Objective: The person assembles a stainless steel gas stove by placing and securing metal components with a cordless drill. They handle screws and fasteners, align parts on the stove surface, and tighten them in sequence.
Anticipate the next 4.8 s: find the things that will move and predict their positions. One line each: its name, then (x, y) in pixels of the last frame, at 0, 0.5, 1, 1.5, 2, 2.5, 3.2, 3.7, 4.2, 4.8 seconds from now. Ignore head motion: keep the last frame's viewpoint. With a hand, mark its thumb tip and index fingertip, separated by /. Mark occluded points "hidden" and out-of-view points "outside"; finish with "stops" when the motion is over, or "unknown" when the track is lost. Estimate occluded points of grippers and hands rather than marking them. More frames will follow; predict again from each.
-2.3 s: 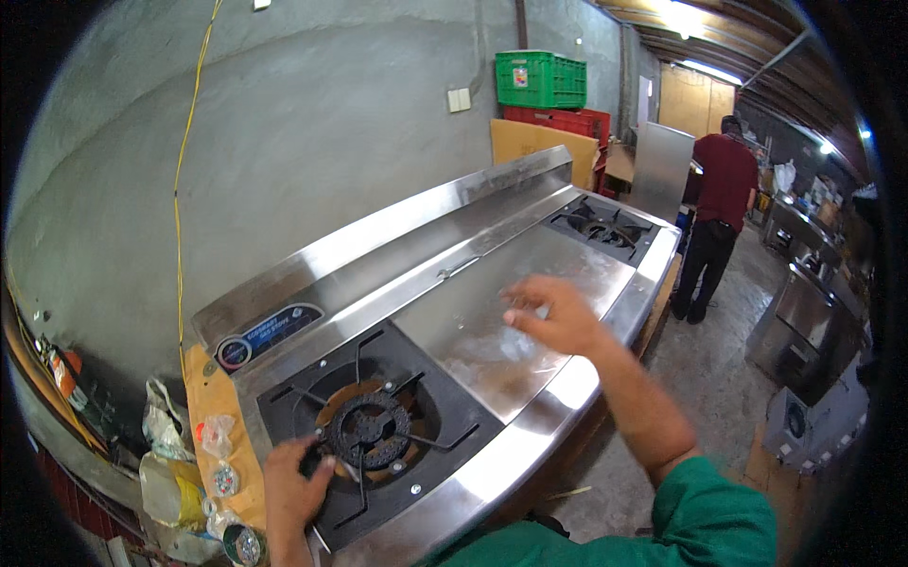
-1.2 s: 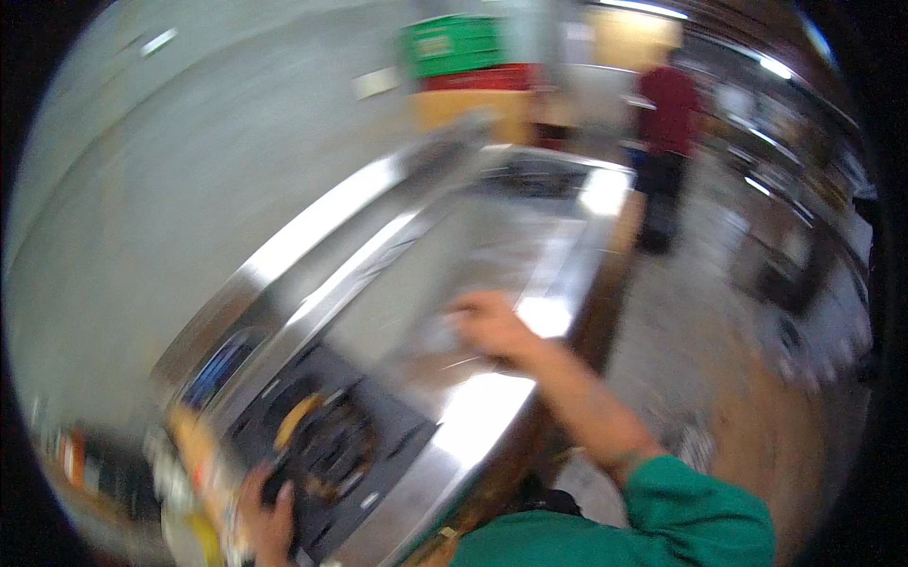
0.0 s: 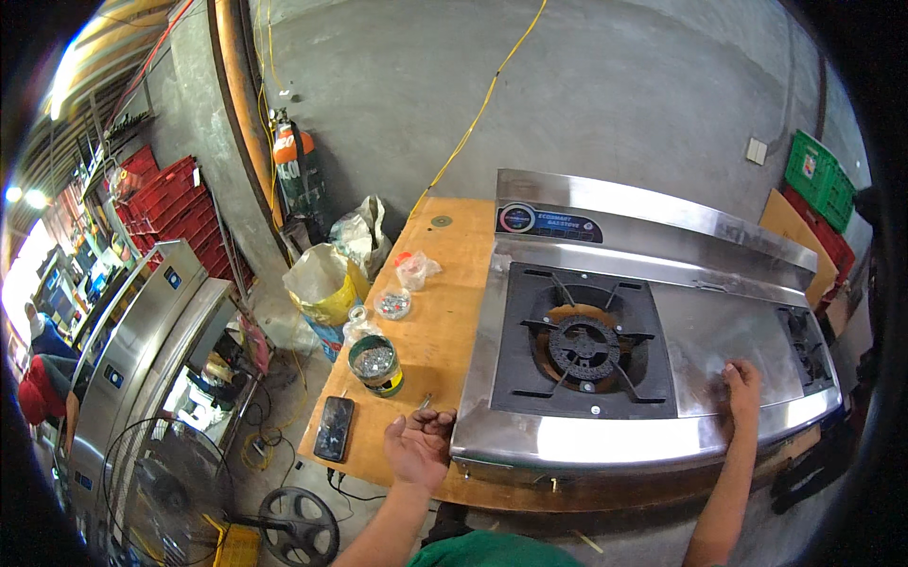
left hand: (401, 417)/(427, 416) (375, 380)/(374, 375) (409, 277)/(411, 274) (412, 294)/(410, 292) (414, 289)/(411, 291) (415, 297)/(412, 294) (389, 303)/(390, 300) (446, 358)/(446, 347) (679, 348)/(680, 335) (487, 242)/(484, 236)
right hand: (729, 366)/(728, 366) (758, 378)/(757, 378) (754, 404)/(753, 407) (755, 409)/(753, 414) (755, 410)/(756, 411) (753, 403)/(752, 409) (734, 403)/(733, 403) (728, 385)/(730, 385) (718, 379)/(716, 380) (716, 382)/(715, 381)

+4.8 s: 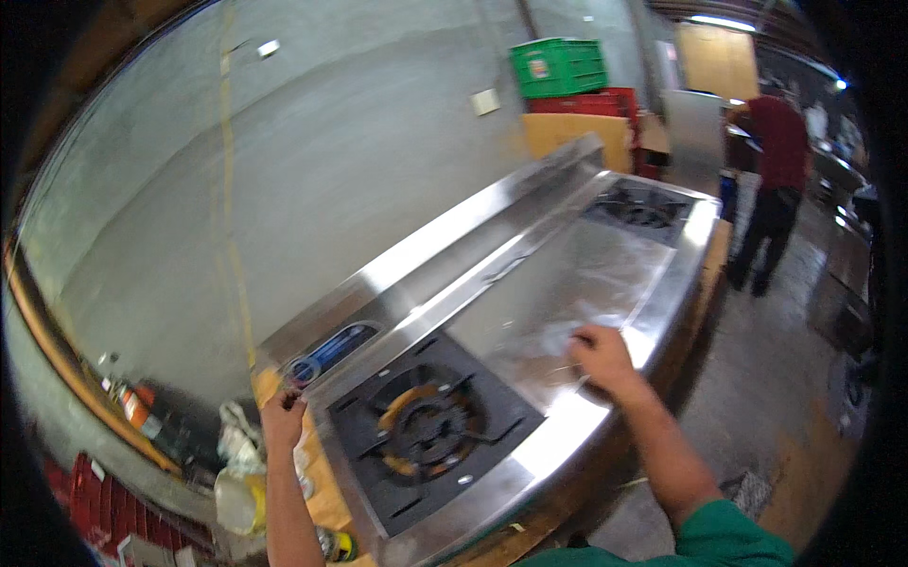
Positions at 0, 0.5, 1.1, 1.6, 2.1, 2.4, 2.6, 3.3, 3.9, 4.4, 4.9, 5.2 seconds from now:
small metal screws: (506, 325) (506, 325) (506, 325) (506, 325) (506, 325) (506, 325) (498, 333) (505, 343) stops
left hand: (304, 403)/(300, 398) (295, 465)/(294, 464) (306, 463)/(303, 463) (303, 460)/(299, 460) (293, 416)/(301, 414) (465, 385)/(461, 375) (497, 341)/(495, 329) unknown
right hand: (572, 343)/(573, 340) (615, 322)/(616, 326) (632, 317)/(637, 321) (631, 318)/(634, 320) (594, 332)/(600, 328) (585, 335)/(591, 329) (575, 335)/(579, 330) (566, 339)/(566, 335) outside (643, 483)/(643, 483) (613, 394)/(616, 396) (604, 393)/(602, 401)

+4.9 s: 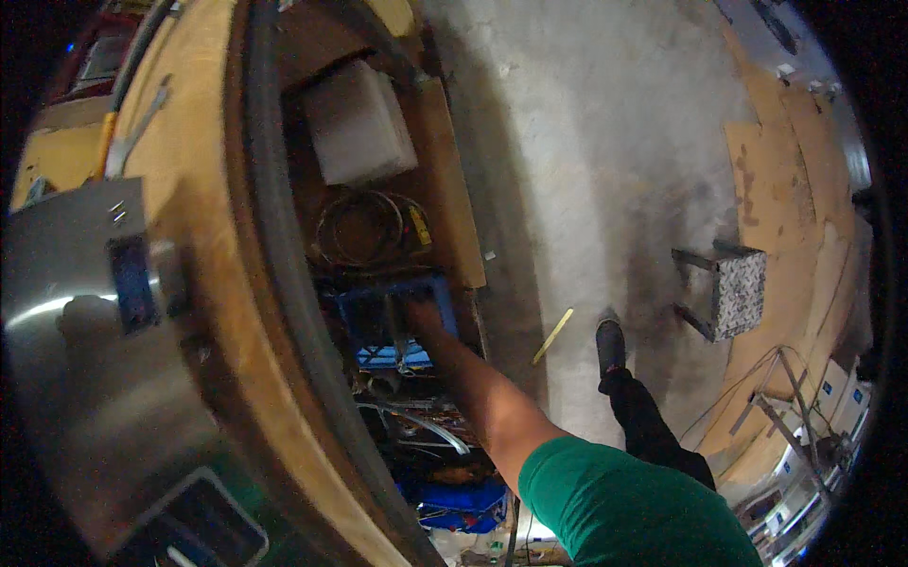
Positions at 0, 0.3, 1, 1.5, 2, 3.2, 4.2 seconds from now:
left hand: (140, 565)/(140, 560) (146, 543)/(146, 537) (147, 527)/(145, 520) (146, 524)/(141, 513) (151, 527)/(144, 512) unknown
right hand: (395, 313)/(400, 300) (384, 323)/(395, 319) (386, 317)/(406, 312) (382, 323)/(388, 307) (394, 322)/(399, 312) (451, 323)/(447, 305) unknown

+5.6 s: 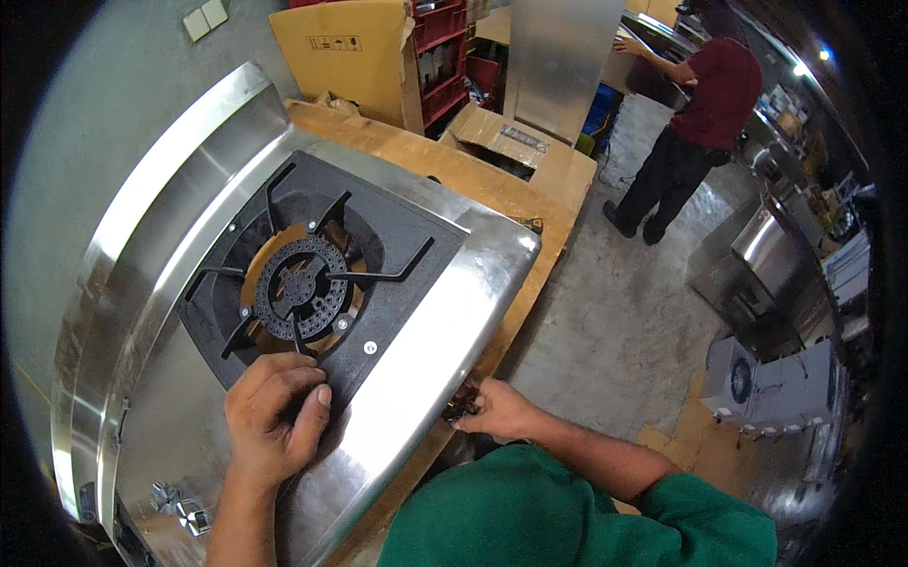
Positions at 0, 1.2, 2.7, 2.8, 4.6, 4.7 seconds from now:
right hand: (456, 425)/(453, 398) (464, 426)/(461, 395) (472, 433)/(474, 404) (471, 432)/(474, 402) (461, 432)/(457, 415) (461, 432)/(457, 416)

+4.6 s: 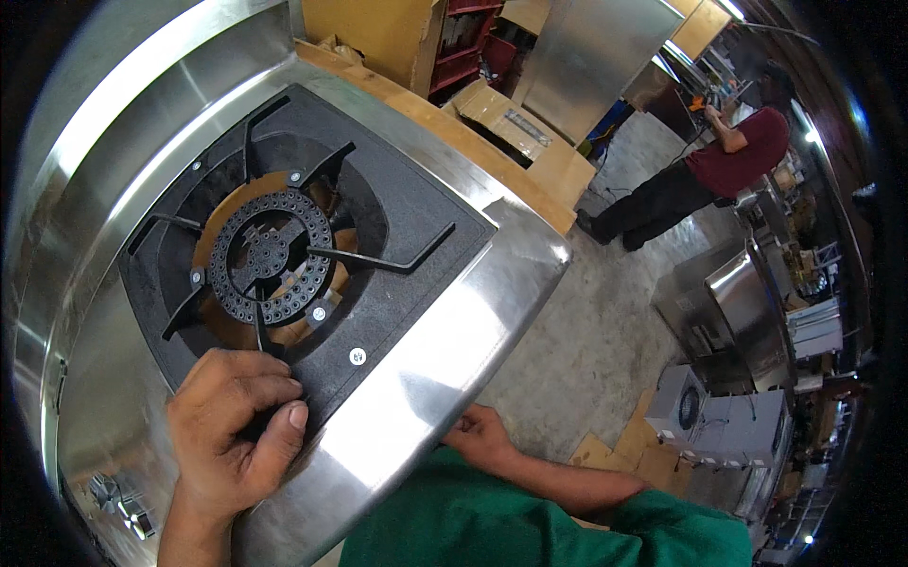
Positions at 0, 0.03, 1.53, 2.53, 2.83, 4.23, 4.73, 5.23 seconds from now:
chrome stove knob: hidden hidden hidden (431, 392) (430, 388) (440, 422) hidden hidden
left hand: (297, 407)/(287, 390) (298, 408)/(287, 391) (297, 400)/(287, 388) (301, 377)/(293, 367) (310, 366)/(299, 353) (324, 370)/(311, 351) (336, 359)/(326, 339) (337, 355)/(328, 335)
right hand: (430, 432)/(426, 413) (431, 433)/(427, 413) (431, 433)/(436, 385) (425, 408)/(431, 383) (422, 399)/(433, 378) (423, 406)/(424, 394) (430, 387)/(437, 393) (434, 377)/(441, 389)

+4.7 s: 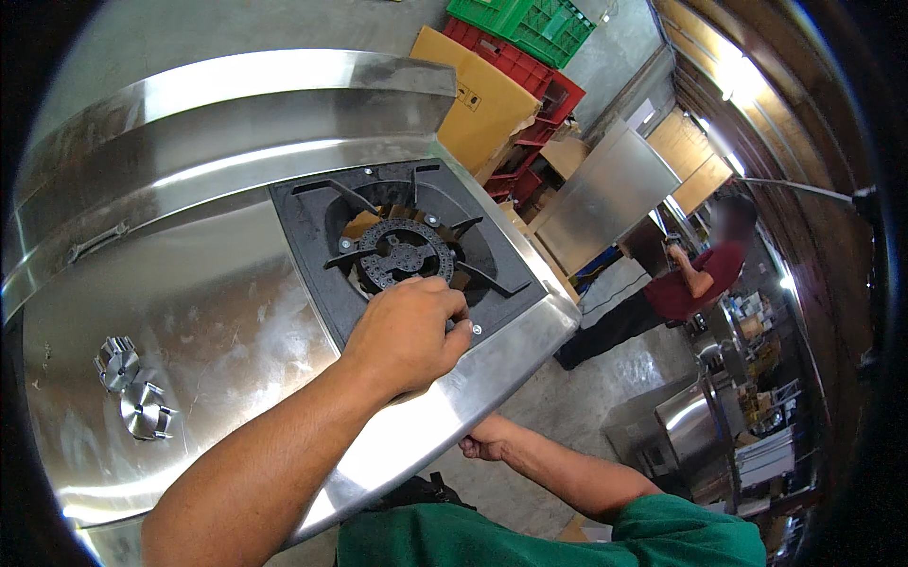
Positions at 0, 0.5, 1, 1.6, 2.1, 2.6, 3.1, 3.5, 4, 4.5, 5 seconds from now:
orange and black cordless drill: hidden hidden hidden hidden (437, 259) (429, 260) (476, 255) (563, 170) (633, 174) (538, 239) (597, 281)
left hand: (465, 328)/(454, 318) (470, 323)/(456, 316) (468, 329)/(452, 321) (452, 344)/(444, 331) (377, 310)/(360, 302) (344, 314)/(324, 310) (161, 313)/(151, 311) unknown
right hand: (443, 417)/(448, 422) (448, 410)/(454, 419) (444, 417)/(450, 424) (510, 410)/(513, 392) (519, 306)/(527, 294) (442, 239)/(445, 240) (459, 233)/(463, 215) (561, 175)/(570, 151) (574, 177)/(597, 152) (478, 219)/(510, 183) (519, 232)/(593, 154)

